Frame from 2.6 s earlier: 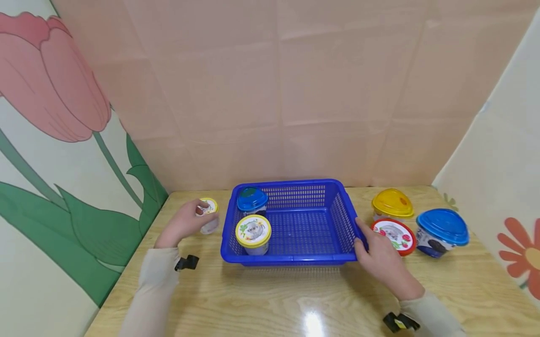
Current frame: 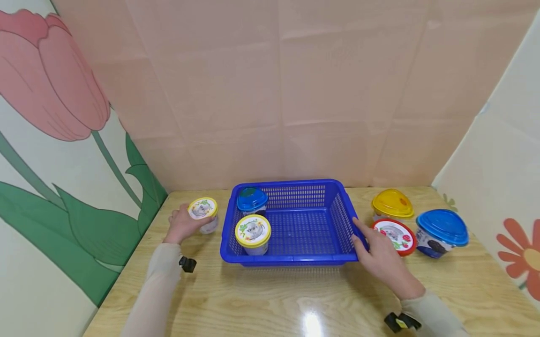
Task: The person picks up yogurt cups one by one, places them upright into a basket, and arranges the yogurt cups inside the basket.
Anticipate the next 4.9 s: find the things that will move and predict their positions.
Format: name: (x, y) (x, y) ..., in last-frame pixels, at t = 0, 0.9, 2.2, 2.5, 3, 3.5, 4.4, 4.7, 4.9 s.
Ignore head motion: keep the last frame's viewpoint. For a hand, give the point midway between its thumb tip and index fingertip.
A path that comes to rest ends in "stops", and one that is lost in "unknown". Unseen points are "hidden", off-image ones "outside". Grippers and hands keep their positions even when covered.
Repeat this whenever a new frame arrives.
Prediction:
yogurt cup with yellow-rimmed koala lid: (203, 213) (203, 213) (203, 214) (203, 214) (203, 213) (205, 208) (210, 199) stops
left hand: (211, 213) (210, 212) (209, 212) (209, 212) (210, 210) (212, 206) (217, 197) (219, 195) (220, 193)

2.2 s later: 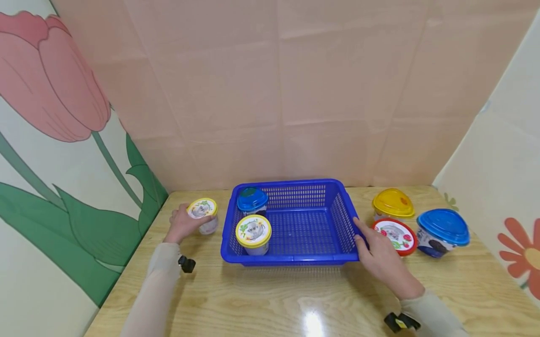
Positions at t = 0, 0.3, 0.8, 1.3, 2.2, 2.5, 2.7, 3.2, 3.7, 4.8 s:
yogurt cup with yellow-rimmed koala lid: (203, 214) (203, 214) (204, 213) (205, 208) (210, 200) (211, 199) (212, 196) (214, 191) (219, 187) (232, 182)
left hand: (210, 212) (210, 212) (210, 210) (213, 206) (218, 197) (219, 195) (220, 193) (222, 187) (227, 185) (241, 178)

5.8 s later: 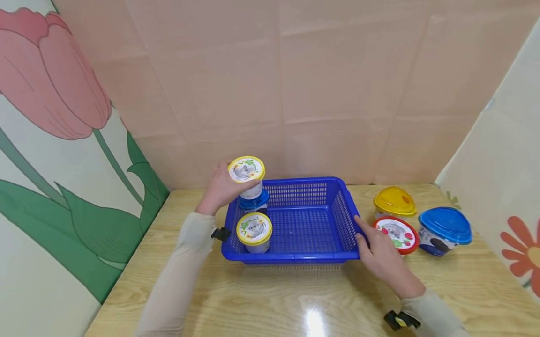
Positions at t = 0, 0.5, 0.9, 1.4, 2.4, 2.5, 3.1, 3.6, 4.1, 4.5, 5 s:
yogurt cup with yellow-rimmed koala lid: (247, 176) (256, 176) (265, 177) (275, 181) (284, 194) (286, 195) (287, 201) (286, 202) (285, 203) (286, 202) (286, 207)
left hand: (255, 172) (265, 172) (273, 173) (283, 179) (294, 192) (294, 193) (296, 198) stops

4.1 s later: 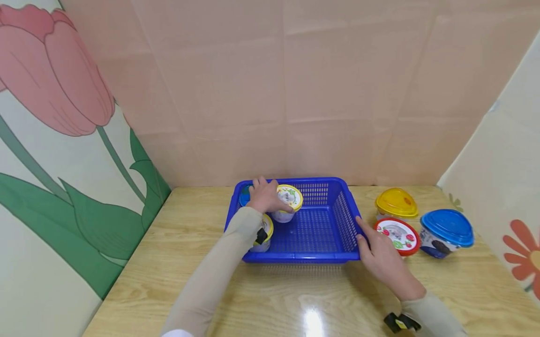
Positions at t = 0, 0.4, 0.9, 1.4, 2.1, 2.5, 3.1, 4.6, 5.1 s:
left hand: (295, 199) (297, 198) (297, 200) (295, 202) (294, 202) (286, 195) (233, 205) (240, 225) (240, 225)
right hand: (367, 226) (367, 226) (367, 226) (368, 226) (368, 226) (368, 226) (368, 226) (370, 224) (397, 225)

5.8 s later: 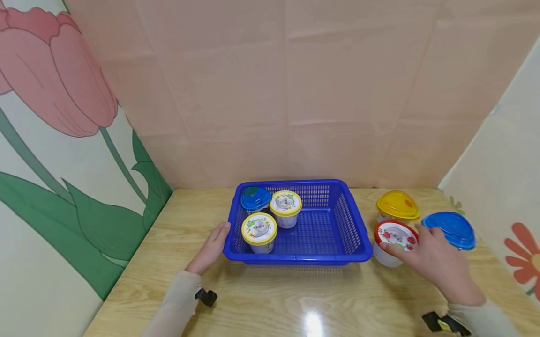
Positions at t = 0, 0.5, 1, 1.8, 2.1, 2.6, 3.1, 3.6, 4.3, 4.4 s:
yogurt cup with red-rimmed koala lid: (394, 242) (394, 243) (394, 242) (394, 242) (395, 243) (397, 241) (400, 239) (401, 234) (399, 224) (399, 223)
right hand: (412, 238) (412, 243) (412, 241) (409, 241) (411, 242) (414, 239) (417, 237) (418, 232) (416, 221) (415, 220)

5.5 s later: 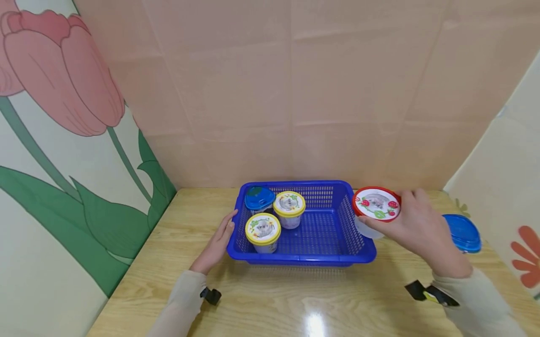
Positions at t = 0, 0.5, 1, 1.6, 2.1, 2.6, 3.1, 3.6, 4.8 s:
yogurt cup with red-rimmed koala lid: (375, 211) (359, 209) (341, 211) (323, 217) (311, 224) (304, 230) (299, 234) stops
right hand: (389, 207) (372, 203) (354, 208) (336, 217) (324, 223) (316, 229) (311, 234) stops

